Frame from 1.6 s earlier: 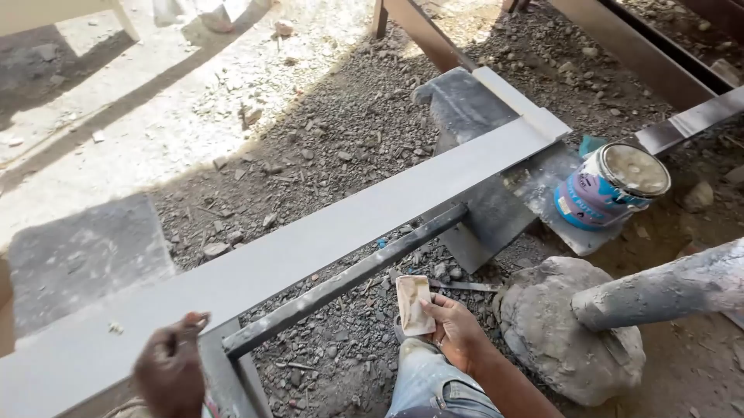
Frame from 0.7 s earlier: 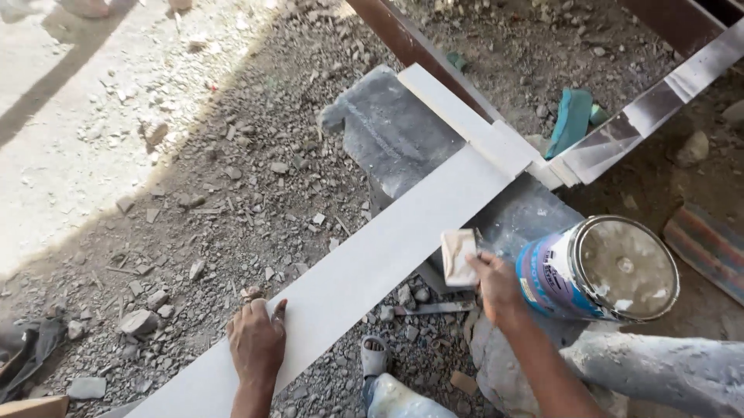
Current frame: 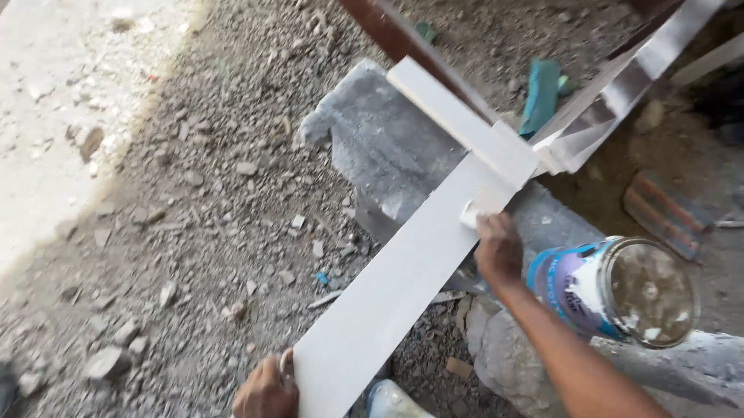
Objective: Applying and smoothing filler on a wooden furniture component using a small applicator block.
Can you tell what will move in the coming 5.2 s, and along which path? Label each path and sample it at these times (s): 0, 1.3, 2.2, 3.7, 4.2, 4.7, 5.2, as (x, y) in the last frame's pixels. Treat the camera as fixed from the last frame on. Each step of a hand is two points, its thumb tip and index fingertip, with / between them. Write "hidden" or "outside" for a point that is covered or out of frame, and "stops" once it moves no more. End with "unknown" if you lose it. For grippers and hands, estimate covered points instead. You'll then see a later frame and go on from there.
small cream applicator block: (471, 216) (488, 177) (421, 206) (467, 189) (421, 262) (456, 186) (387, 267)
right hand: (489, 230)/(479, 218) (496, 182)/(496, 176) (430, 223)/(427, 202) (485, 193)/(479, 188) (447, 283)/(428, 260) (473, 200)/(458, 183) (412, 279)/(397, 266)

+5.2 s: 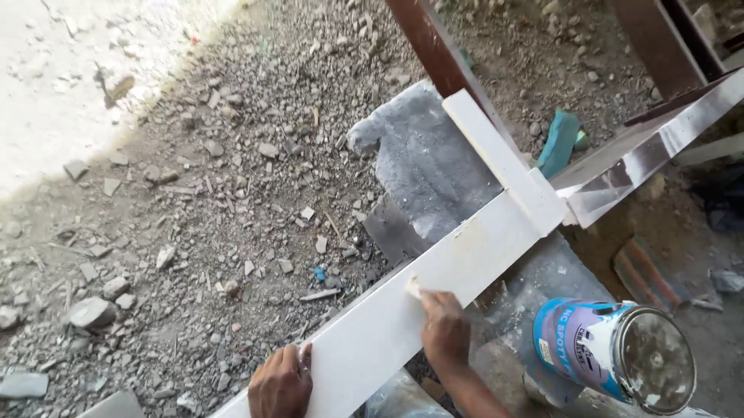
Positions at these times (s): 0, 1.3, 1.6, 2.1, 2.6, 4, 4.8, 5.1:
small cream applicator block: (415, 288) (435, 259) (381, 303) (421, 257) (459, 264) (478, 256) (442, 314) (519, 234)
left hand: (310, 350)/(298, 368) (306, 346)/(295, 365) (306, 348)/(297, 366) (306, 344)/(299, 359) (308, 347)/(294, 365) (306, 349)/(294, 364) (305, 350)/(292, 365) (301, 347)/(283, 362)
right hand: (437, 305)/(426, 290) (446, 272)/(439, 263) (401, 316)/(387, 303) (442, 278)/(425, 255) (473, 271)/(470, 260) (491, 266)/(484, 253) (463, 328)/(445, 309) (535, 243)/(533, 239)

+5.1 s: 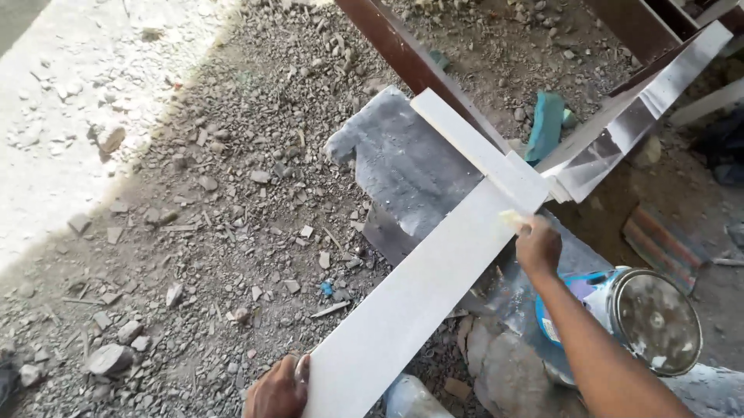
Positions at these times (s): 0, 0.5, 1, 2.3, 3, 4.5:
small cream applicator block: (511, 219) (488, 260) (453, 321) (350, 353) (369, 387) (368, 328)
left hand: (309, 360)/(294, 377) (313, 354)/(302, 366) outside outside outside outside
right hand: (528, 226)/(526, 222) (506, 274)/(485, 257) (458, 319)/(458, 307) (372, 360)/(358, 348) (379, 394)/(373, 382) (379, 330)/(374, 323)

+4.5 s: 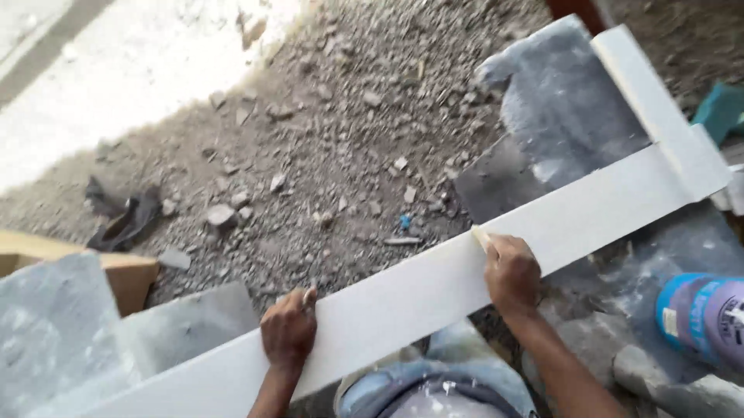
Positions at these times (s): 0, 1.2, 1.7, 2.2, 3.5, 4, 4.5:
small cream applicator block: (482, 240) (499, 282) (452, 307) (446, 346) (393, 335) (429, 344) (464, 352)
right hand: (494, 245)/(489, 238) (508, 302)/(505, 283) (451, 333)/(451, 310) (452, 360)/(450, 338) (406, 345)/(400, 331) unknown

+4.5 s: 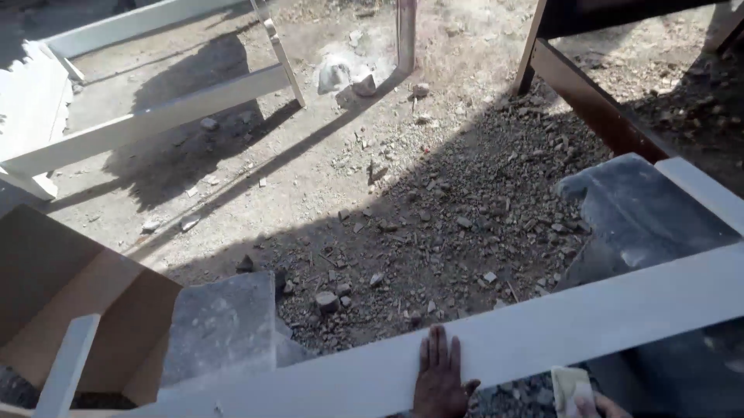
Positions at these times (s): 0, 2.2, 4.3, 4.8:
small cream applicator block: (572, 391) (679, 409) outside outside
left hand: (481, 376)/(459, 334) (582, 336)/(574, 338) unknown
right hand: (570, 351)/(575, 347) (697, 413)/(676, 406) outside outside

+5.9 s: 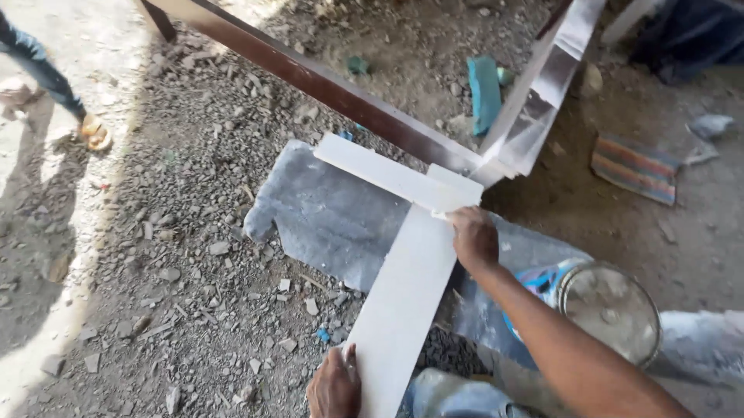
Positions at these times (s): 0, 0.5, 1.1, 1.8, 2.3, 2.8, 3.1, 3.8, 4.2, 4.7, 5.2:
small cream applicator block: (441, 215) (438, 200) (422, 225) (407, 206) (385, 174) (427, 208) (387, 159) (365, 182) (330, 148) (379, 178) (338, 144)
right hand: (460, 223)/(447, 215) (453, 219)/(442, 209) (435, 232)/(425, 220) (419, 204)/(416, 208) (401, 167)/(381, 165) (434, 207)/(426, 203) (397, 155)/(385, 151) (380, 175)/(366, 176) (355, 141)/(334, 145) (398, 164)/(375, 168) (350, 134)/(341, 136)

